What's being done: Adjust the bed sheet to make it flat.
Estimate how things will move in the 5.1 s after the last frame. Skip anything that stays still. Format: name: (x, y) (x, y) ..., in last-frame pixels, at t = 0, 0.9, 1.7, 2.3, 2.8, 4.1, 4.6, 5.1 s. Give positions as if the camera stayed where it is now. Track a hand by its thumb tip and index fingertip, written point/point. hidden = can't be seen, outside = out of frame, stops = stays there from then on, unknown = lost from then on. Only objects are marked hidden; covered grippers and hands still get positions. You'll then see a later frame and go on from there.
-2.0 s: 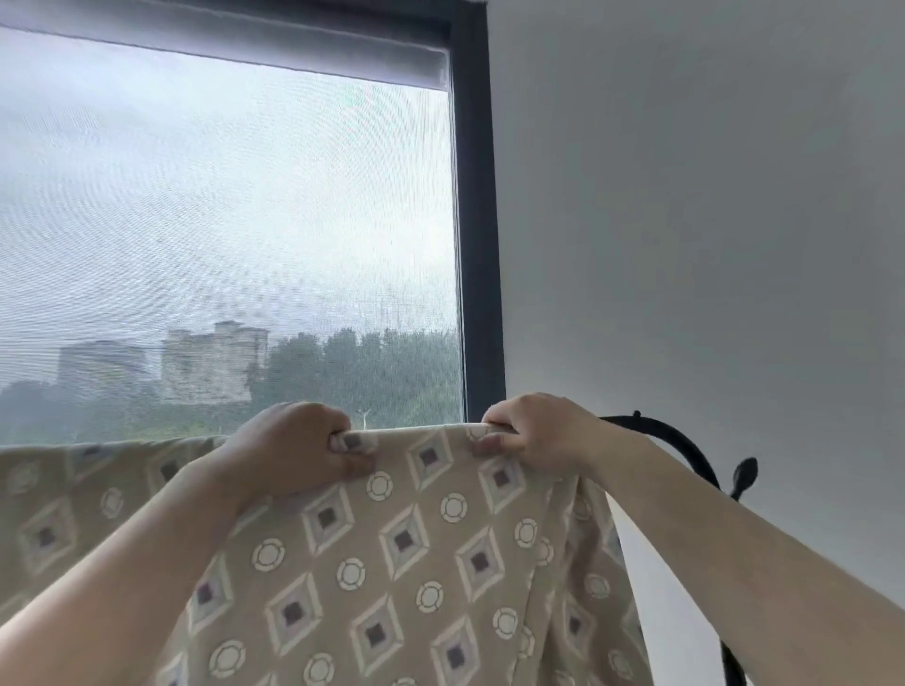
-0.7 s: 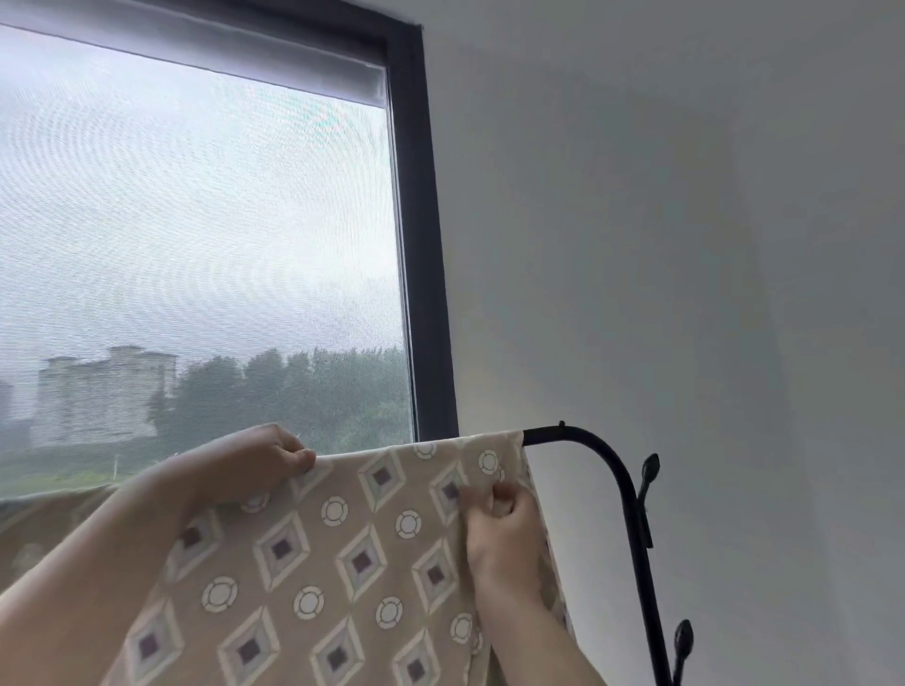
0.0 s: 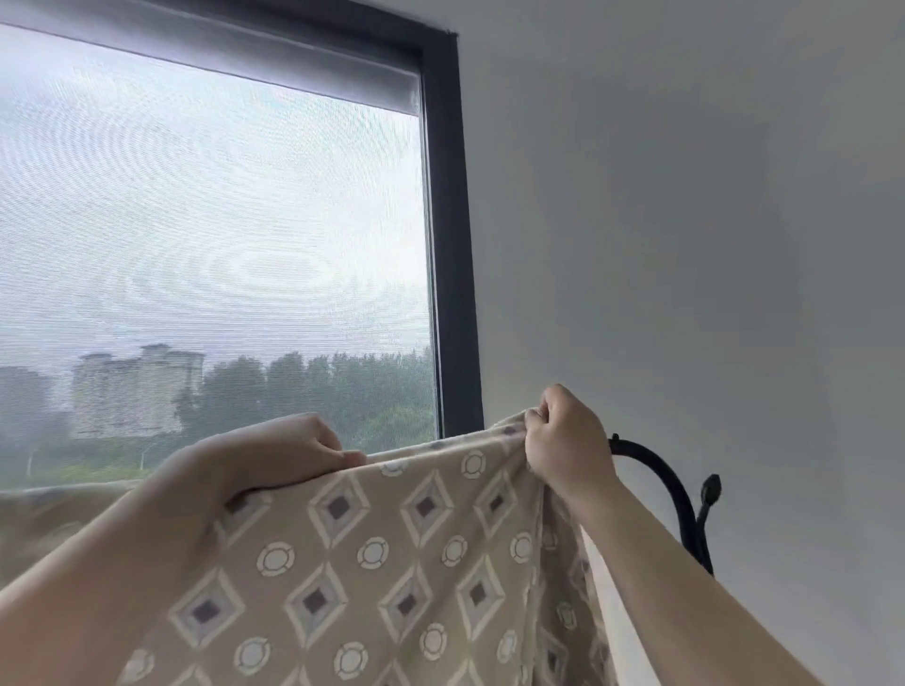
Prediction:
beige diamond-patterned bed sheet: (353, 573) (335, 576) (345, 596) (332, 588) (356, 591) (341, 607) outside (343, 649)
left hand: (377, 458)/(321, 482) (422, 454)/(386, 477) (426, 451)/(387, 484) (423, 454)/(390, 487) (419, 460)/(388, 480) (339, 449)/(325, 504) (378, 498)/(337, 482) (428, 461)/(405, 474)
right hand: (539, 406)/(550, 425) (497, 466)/(499, 474) (498, 555)/(503, 579) (490, 520)/(478, 510) (544, 469)/(543, 486) (514, 459)/(544, 474) (538, 469)/(528, 464) (543, 469)/(513, 449)

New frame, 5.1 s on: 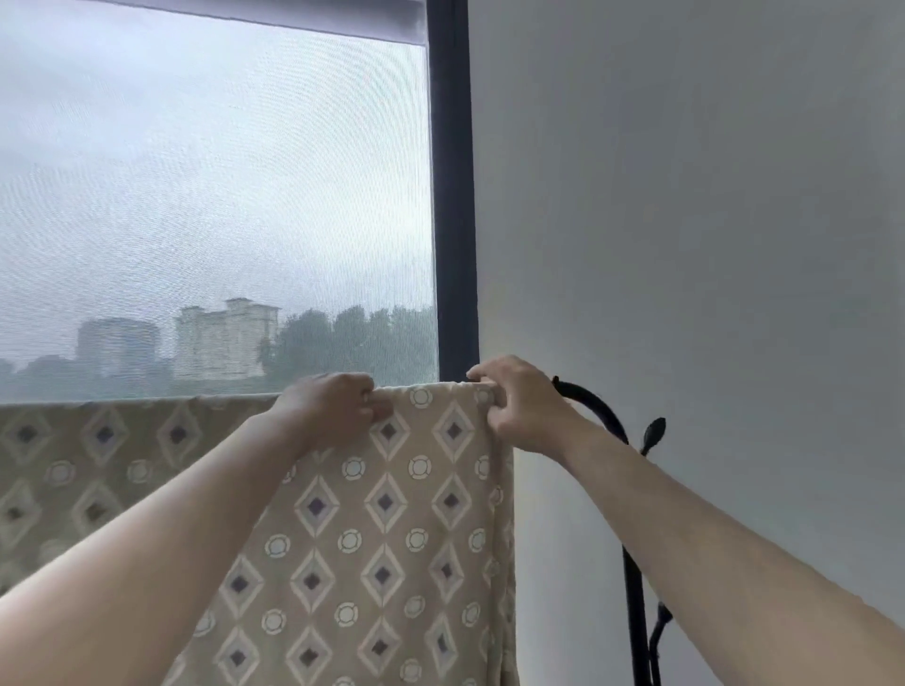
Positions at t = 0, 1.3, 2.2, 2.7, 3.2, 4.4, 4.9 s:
beige diamond-patterned bed sheet: (297, 545) (331, 524) (340, 516) (334, 516) (345, 508) (350, 516) (348, 549)
left hand: (389, 397)/(367, 407) (399, 393)/(367, 408) (392, 383)/(373, 426) (390, 382)/(369, 423) (405, 391)/(366, 422) (412, 400)/(371, 418) (410, 394)/(369, 416)
right hand: (499, 408)/(472, 389) (496, 450)/(478, 452) (508, 397)/(491, 405) (525, 402)/(538, 413) (513, 371)/(494, 358) (506, 428)/(518, 433) (506, 442)/(503, 467)

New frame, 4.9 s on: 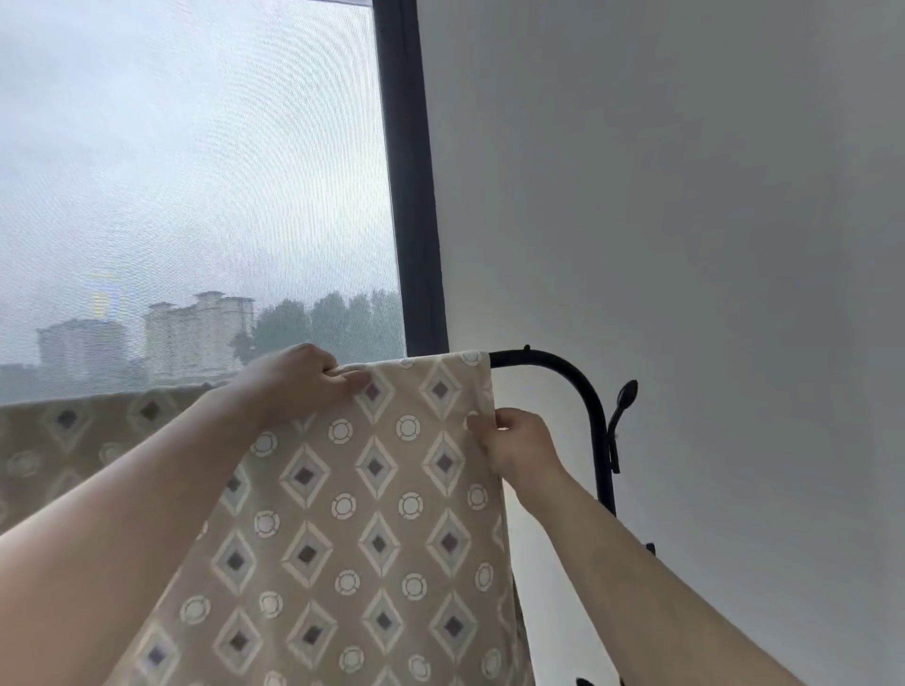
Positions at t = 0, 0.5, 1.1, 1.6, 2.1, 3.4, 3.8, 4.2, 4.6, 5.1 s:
beige diamond-patterned bed sheet: (311, 530) (291, 530) (302, 479) (298, 462) (316, 469) (151, 508) outside outside outside outside
left hand: (369, 369)/(328, 394) (372, 380)/(329, 393) (361, 361)/(349, 402) (329, 361)/(322, 382) (302, 395)/(313, 412) (183, 371)/(167, 381) outside outside outside outside
right hand: (471, 412)/(469, 437) (486, 396)/(485, 430) (472, 350)/(458, 357) (459, 321)/(469, 336) (486, 344)/(482, 354) (325, 342)/(381, 379) (207, 345)/(250, 377) (15, 412)/(86, 412) outside/(70, 416) outside

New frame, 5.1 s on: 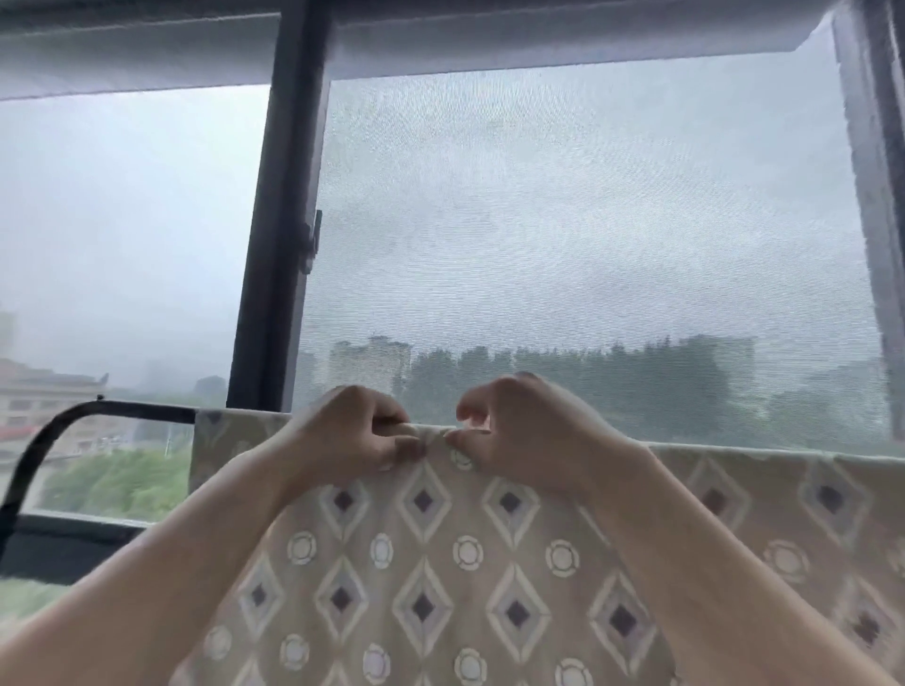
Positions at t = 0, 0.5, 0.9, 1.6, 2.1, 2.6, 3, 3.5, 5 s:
beige diamond-patterned bed sheet: (495, 573) (476, 567) (408, 575) (330, 601) (340, 614) (297, 600) (320, 573) (301, 561) (322, 555)
left hand: (425, 445)/(405, 442) (301, 429)/(299, 425) (272, 422)/(268, 428) (209, 501)/(231, 511) (196, 565)/(193, 589) (163, 393)/(172, 411) (179, 384)/(186, 399) (183, 391)/(172, 407) (205, 439)/(212, 448)
right hand: (443, 430)/(453, 418) (448, 446)/(483, 458) (344, 445)/(385, 450) (305, 424)/(344, 440) (300, 419)/(341, 437) (308, 402)/(336, 418) (335, 399)/(357, 421) (300, 390)/(317, 421) (289, 423)/(317, 449)

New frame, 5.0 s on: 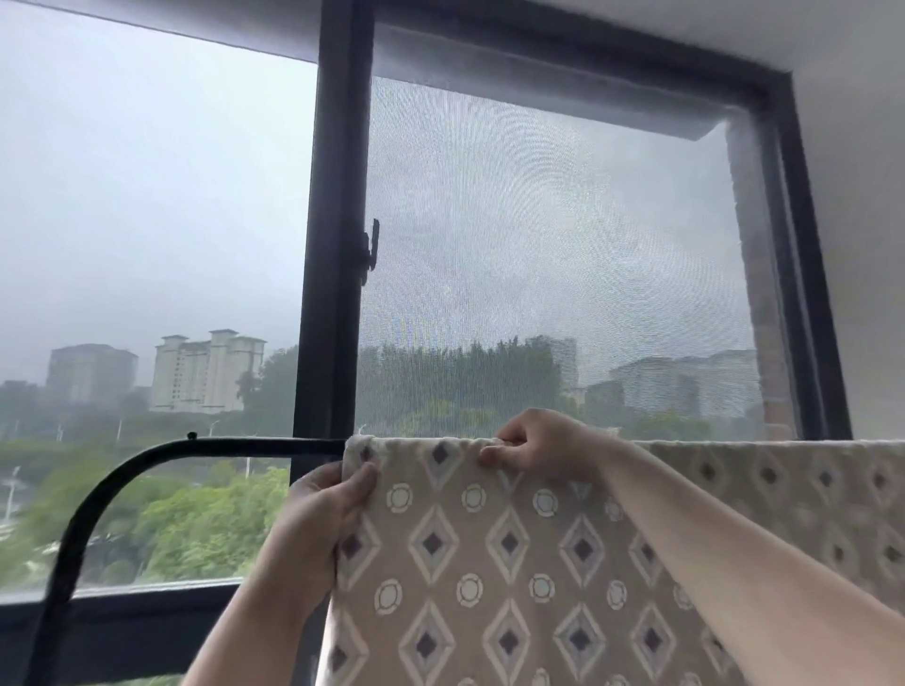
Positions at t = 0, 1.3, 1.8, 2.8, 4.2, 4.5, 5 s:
beige diamond-patterned bed sheet: (580, 566) (645, 569) (771, 567) (721, 552) (673, 631) (662, 641) outside
left hand: (379, 474)/(389, 482) (522, 446)/(476, 455) (705, 460)/(691, 459) (635, 465)/(635, 467) (650, 619)/(619, 573) outside outside
right hand: (475, 450)/(510, 472) (658, 455)/(683, 465) (780, 469)/(740, 432) (758, 455)/(729, 443) (754, 611)/(728, 563) outside outside

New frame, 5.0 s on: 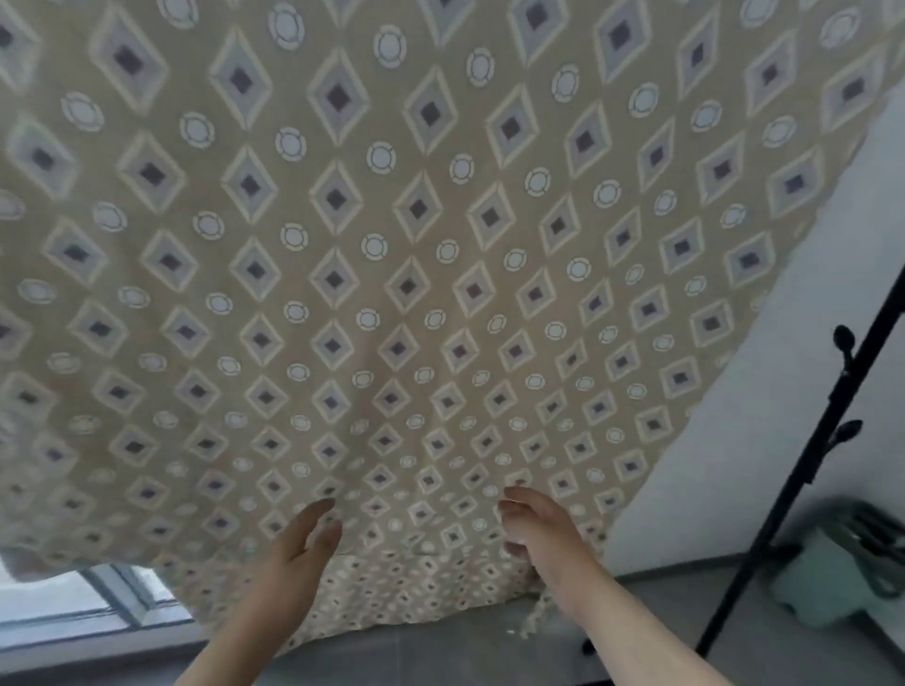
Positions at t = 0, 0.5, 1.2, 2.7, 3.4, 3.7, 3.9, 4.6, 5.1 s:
beige diamond-patterned bed sheet: (389, 283) (419, 401) (428, 455) (381, 436) (401, 448) stops
left hand: (344, 517)/(347, 494) (393, 549)/(396, 555) (404, 575)/(414, 575) (299, 557)/(301, 544) (338, 567)/(341, 566) (338, 571)/(343, 567) (337, 574)/(342, 570) (348, 582)/(349, 573) (352, 588)/(352, 579)
right hand: (504, 519)/(498, 493) (490, 557)/(487, 555) (548, 576)/(546, 567) (459, 527)/(458, 523) (482, 544)/(480, 533) (479, 549)/(476, 548) (474, 555)/(473, 551) (479, 555)/(477, 554) (478, 559)/(481, 555)

